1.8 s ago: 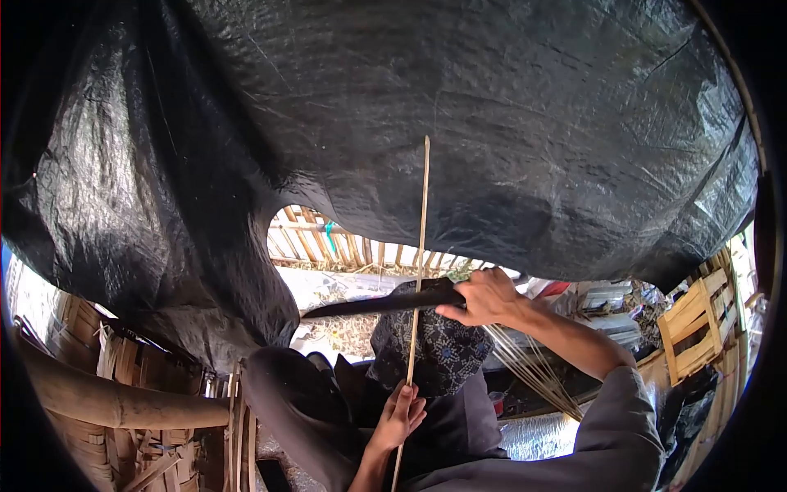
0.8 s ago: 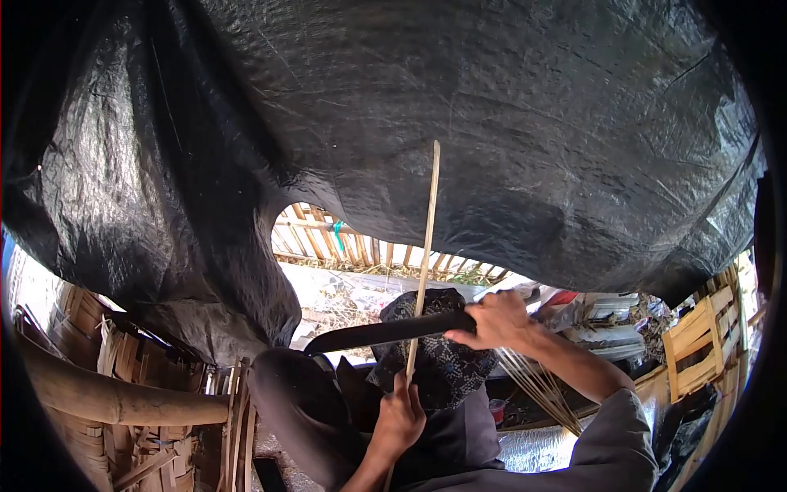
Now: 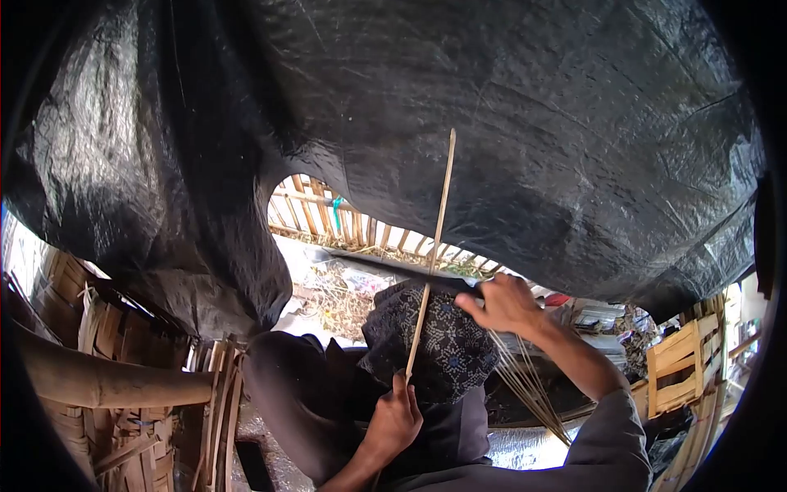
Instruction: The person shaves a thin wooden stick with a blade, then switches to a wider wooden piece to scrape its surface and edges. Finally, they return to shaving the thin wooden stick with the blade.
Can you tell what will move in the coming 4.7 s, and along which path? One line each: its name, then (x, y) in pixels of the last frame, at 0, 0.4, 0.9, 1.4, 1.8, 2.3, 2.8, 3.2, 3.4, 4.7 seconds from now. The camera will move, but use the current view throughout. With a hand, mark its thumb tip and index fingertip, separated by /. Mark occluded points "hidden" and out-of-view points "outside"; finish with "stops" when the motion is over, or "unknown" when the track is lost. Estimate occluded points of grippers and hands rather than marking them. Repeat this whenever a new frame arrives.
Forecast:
long flat bamboo strip: (424, 301) (424, 301) (417, 303) (413, 312) (410, 318) (410, 328) (424, 339) (429, 324) (427, 317) (412, 309)
machete with dark blade: (416, 274) (439, 205) (400, 277) (401, 275) (399, 277) (402, 274) (423, 283) (429, 305) (434, 270) (397, 268)
left hand: (411, 390)/(406, 376) (410, 392)/(403, 375) (407, 387)/(402, 373) (405, 384)/(404, 370) (410, 386)/(402, 380) (398, 362)/(404, 382) (414, 390)/(418, 391) (413, 383)/(419, 399) (414, 379)/(417, 398) (394, 373)/(403, 400)
right hand: (457, 301)/(489, 299) (473, 235)/(500, 251) (446, 292)/(485, 286) (442, 299)/(480, 294) (441, 301)/(479, 294) (439, 305)/(472, 300) (461, 325)/(484, 325) (465, 330)/(495, 320) (468, 307)/(488, 307) (438, 286)/(463, 275)

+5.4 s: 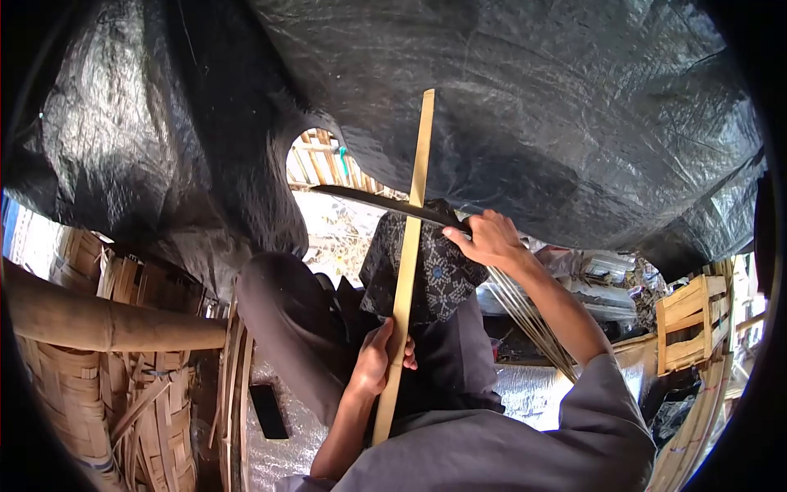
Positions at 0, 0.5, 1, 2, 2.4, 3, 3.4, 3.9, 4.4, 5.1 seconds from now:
long flat bamboo strip: (407, 267) (397, 284) (402, 270) (409, 259) (401, 252) (391, 242) (386, 231) (376, 225) (382, 215) (389, 217)
machete with dark blade: (403, 208) (402, 205) (412, 211) (422, 241) (404, 196) (394, 195) (404, 172) (422, 145) (426, 227) (460, 337)
left hand: (386, 317)/(406, 338) (386, 355)/(397, 376) (390, 381)/(398, 390) (395, 346)/(401, 373) (383, 354)/(391, 381) (374, 350)/(386, 377) (371, 352)/(381, 380) (354, 361)/(371, 378) (362, 349)/(386, 366) (400, 302)/(377, 288)
right hand: (445, 232)/(477, 231) (440, 234)/(470, 237) (446, 246)/(470, 259) (446, 262)/(480, 259) (435, 219)/(470, 225) (421, 222)/(463, 231) (433, 188)/(470, 210) (448, 155)/(475, 186) (448, 258)/(462, 271) (464, 354)/(455, 367)

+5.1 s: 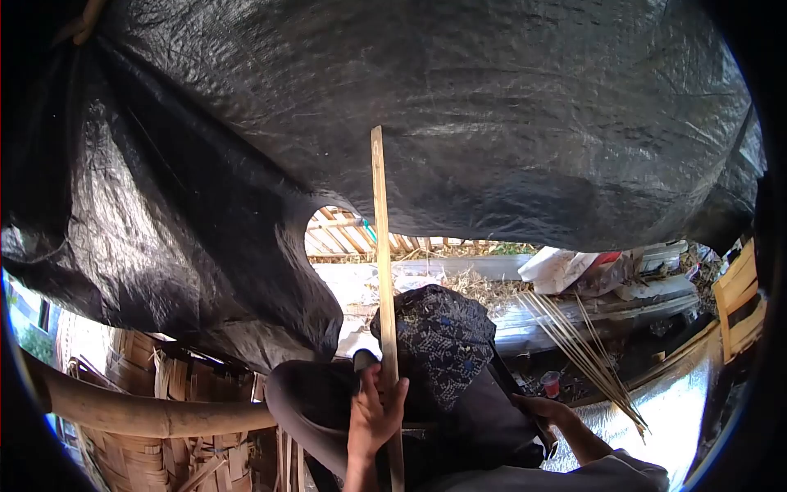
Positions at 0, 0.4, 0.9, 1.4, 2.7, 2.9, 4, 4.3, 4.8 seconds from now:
long flat bamboo strip: (387, 305) (383, 301) (394, 306) (401, 337) (420, 341) (418, 339) (417, 327) (417, 324) (410, 320)
machete with dark blade: (509, 384) (523, 391) (550, 394) (526, 385) (391, 330) (399, 334) (445, 204) (405, 312) (403, 280)
left hand: (408, 384)/(387, 372) (395, 325)/(376, 319) (404, 372)/(407, 371) (403, 401)/(415, 403) (409, 385)/(420, 409) (407, 383)/(419, 407) unknown
right hand: (514, 401)/(508, 414) (521, 405)/(517, 422) (545, 404)/(539, 410) (536, 397)/(530, 400) (446, 335)/(476, 312) (447, 329)/(477, 299) (476, 242)/(505, 243) (456, 311)/(486, 287) (457, 290)/(480, 276)

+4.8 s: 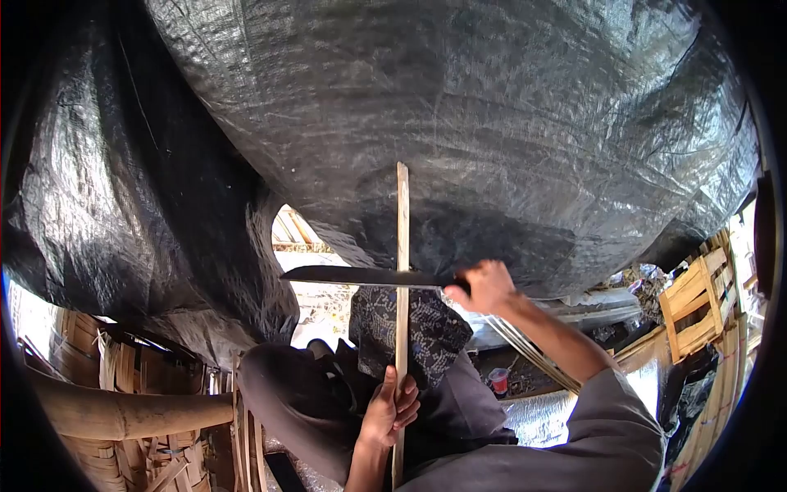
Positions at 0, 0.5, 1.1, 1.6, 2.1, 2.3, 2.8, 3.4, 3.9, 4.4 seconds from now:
machete with dark blade: (387, 278) (401, 263) (391, 277) (384, 288) (384, 262) (398, 278) (385, 261) (380, 246) (375, 243) (369, 262)
left hand: (388, 366)/(406, 395) (388, 365)/(406, 395) (385, 359)/(406, 386) (384, 356)/(404, 383) (380, 350)/(403, 376) (381, 354)/(405, 378) (379, 348)/(402, 374) (382, 352)/(404, 377) (385, 356)/(405, 381) unknown
right hand: (444, 293)/(463, 281) (447, 289)/(471, 278) (442, 280)/(464, 261) (443, 300)/(467, 282) (441, 274)/(461, 260) (444, 284)/(466, 264) (437, 281)/(460, 265) (436, 256)/(459, 242) (430, 267)/(455, 252) (420, 280)/(448, 259)

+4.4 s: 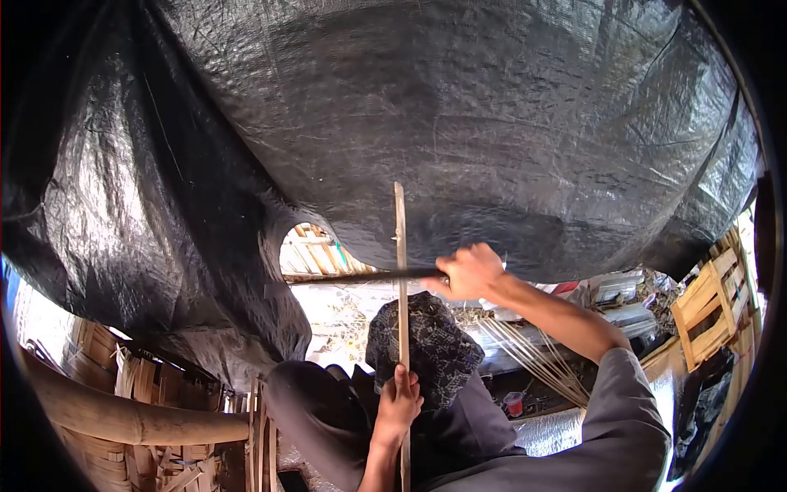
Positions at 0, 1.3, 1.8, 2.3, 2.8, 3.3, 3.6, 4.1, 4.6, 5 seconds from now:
long flat bamboo strip: hidden (404, 330) (404, 323) (401, 322) (406, 315) (409, 310) (404, 309) (401, 311) (346, 253) (309, 236)
machete with dark blade: (379, 276) (387, 313) (383, 275) (388, 237) (417, 232) (479, 354) (491, 340) (564, 297) (497, 189) (376, 90)
right hand: (424, 287)/(449, 270) (433, 311)/(455, 284) (429, 281)/(455, 263) (433, 246)/(459, 239) (458, 232)/(487, 228) (487, 361)/(496, 369) (499, 371)/(504, 382) (522, 329)/(518, 346) (499, 247)/(500, 284) (371, 172)/(381, 203)

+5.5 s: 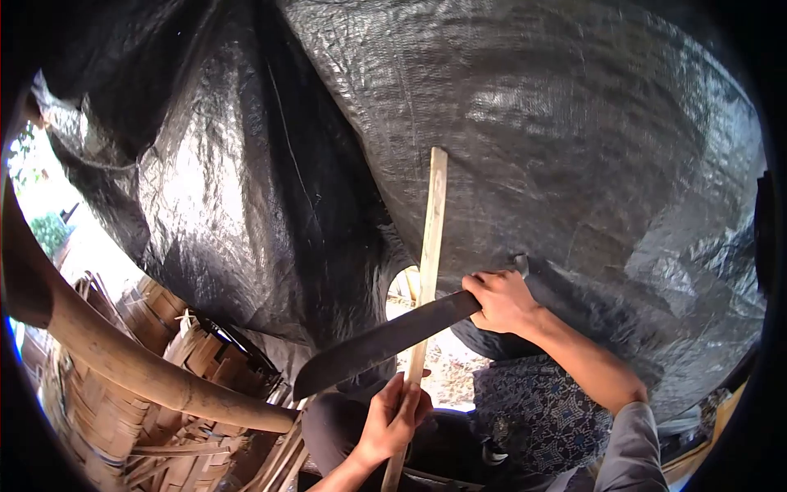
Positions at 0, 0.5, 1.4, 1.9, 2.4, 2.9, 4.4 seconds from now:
long flat bamboo strip: (424, 307) (419, 333) (422, 327) (425, 352) (449, 381) (440, 381) (426, 372)
machete with dark blade: (406, 332) (406, 393) (392, 371) (412, 315) (426, 305) (426, 342) (437, 338)
left hand: (415, 383)/(429, 377) (425, 388)/(428, 405) (415, 380)/(425, 401) (406, 389)/(427, 414) (435, 410)/(440, 439) (437, 428)/(431, 444) (414, 413)/(425, 421)
right hand: (474, 304)/(472, 287) (448, 354)/(450, 338) (456, 346)/(454, 333) (468, 330)/(473, 326) (479, 334)/(489, 338) (481, 360)/(492, 355) (499, 339)/(503, 329)

